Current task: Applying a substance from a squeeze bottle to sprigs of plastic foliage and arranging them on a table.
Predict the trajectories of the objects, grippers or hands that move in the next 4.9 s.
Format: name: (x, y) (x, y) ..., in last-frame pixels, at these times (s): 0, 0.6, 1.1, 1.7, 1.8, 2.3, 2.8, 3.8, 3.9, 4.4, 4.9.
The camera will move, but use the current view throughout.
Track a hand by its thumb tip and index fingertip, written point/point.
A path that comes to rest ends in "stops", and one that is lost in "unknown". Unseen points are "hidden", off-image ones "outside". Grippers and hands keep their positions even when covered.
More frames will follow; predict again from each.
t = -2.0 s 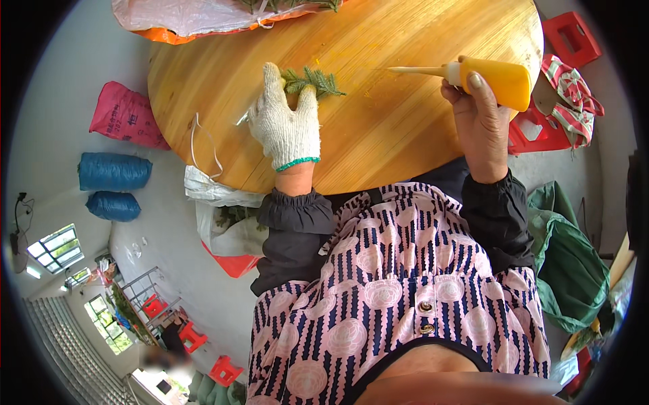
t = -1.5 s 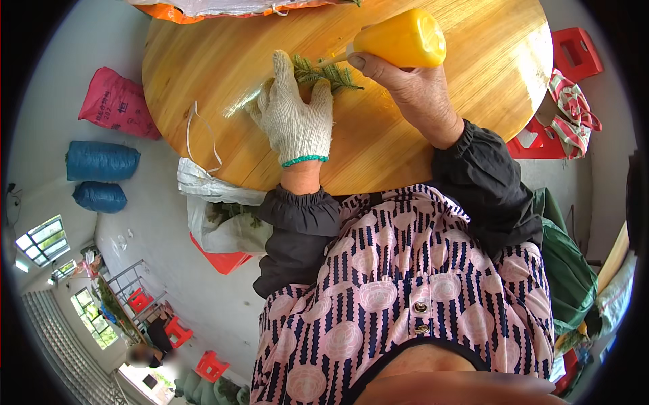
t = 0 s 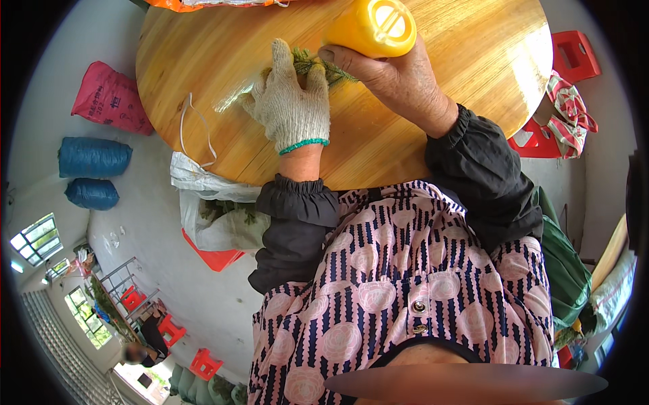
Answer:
yellow squeeze bottle: (369, 27) (394, 42) (413, 65) (420, 83) (411, 83) (427, 93) (446, 108) (277, 314) (301, 310) (506, 87) (529, 83)
green plastic foliage sprig: (312, 65) (317, 67) (317, 67) (329, 68) (320, 68) (320, 66) (318, 64) (304, 65) (290, 71) (198, 221) hidden
left hand: (314, 69)/(276, 46) (307, 71)/(286, 46) (304, 69)/(291, 48) (311, 67)/(320, 44) (316, 72)/(329, 52) (314, 72)/(326, 51) (305, 73)/(319, 51) (295, 78)/(302, 41) (281, 83)/(279, 48) (209, 225)/(191, 214) (257, 163)/(230, 155)
right hand: (330, 52)/(329, 16) (350, 69)/(352, 52) (364, 84)/(374, 65) (371, 99)/(377, 77) (366, 102)/(371, 80) (378, 110)/(378, 96) (395, 119)/(400, 90) (409, 338)/(389, 313) (412, 342)/(393, 318) (482, 80)/(479, 46) (511, 71)/(496, 53)

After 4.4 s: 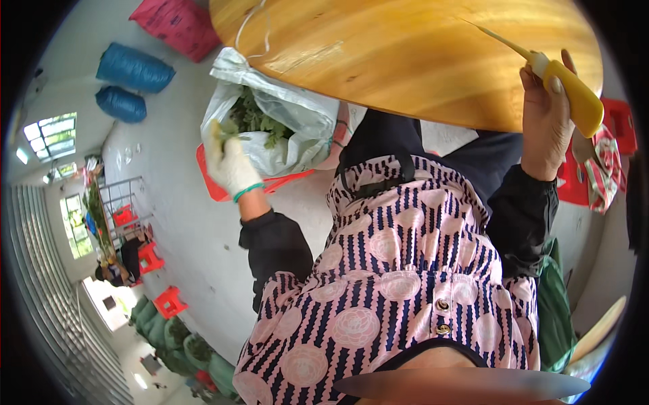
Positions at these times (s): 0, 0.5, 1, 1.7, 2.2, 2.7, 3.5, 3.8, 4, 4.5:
yellow squeeze bottle: (571, 94) (587, 112) (588, 108) (575, 88) (573, 86) (571, 84) (577, 96) (569, 100) (569, 104) (570, 105)
white woven sack: (270, 116) (270, 116) (270, 116) (267, 117) (269, 113) (254, 128) (263, 112) (258, 120) (234, 107) (234, 107)
left hand: (234, 137)/(219, 121) (302, 105)/(277, 90) (321, 103)/(298, 90) (252, 131)/(241, 117) (251, 158)/(227, 170) (205, 189)/(195, 191) (202, 96)/(201, 94) (211, 105)/(216, 109) (211, 85)/(223, 72) outside
right hand: (554, 77)/(554, 53) (574, 95)/(564, 76) (582, 104)/(571, 81) (570, 78)/(554, 61) (568, 76)/(556, 61) (566, 75)/(554, 61) (572, 88)/(560, 71) (567, 91)/(555, 75) (566, 97)/(554, 79) (565, 98)/(551, 78)

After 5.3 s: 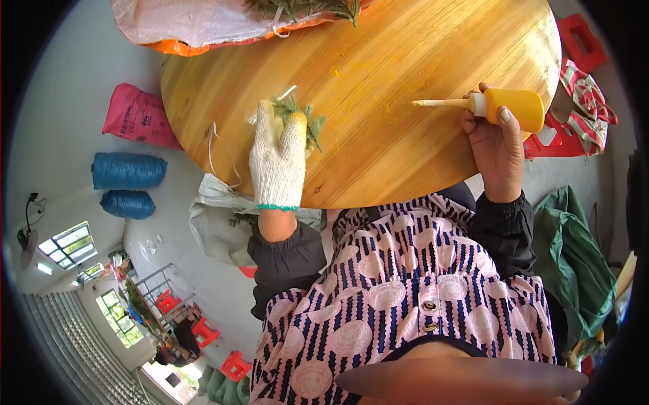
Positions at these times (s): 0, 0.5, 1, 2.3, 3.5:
yellow squeeze bottle: (509, 108) (513, 108) (474, 98) (377, 91) (367, 106)
green plastic foliage sprig: (304, 122) (309, 117) (318, 109) (326, 102) (328, 99)
left hand: (296, 120)/(276, 109) (303, 121)/(284, 89) (332, 118)/(288, 78) (325, 110)/(281, 77) (327, 109)/(288, 70)
right hand: (505, 107)/(483, 86) (508, 107)/(490, 87) (453, 100)/(443, 75) (340, 117)/(331, 105) (338, 121)/(332, 98)

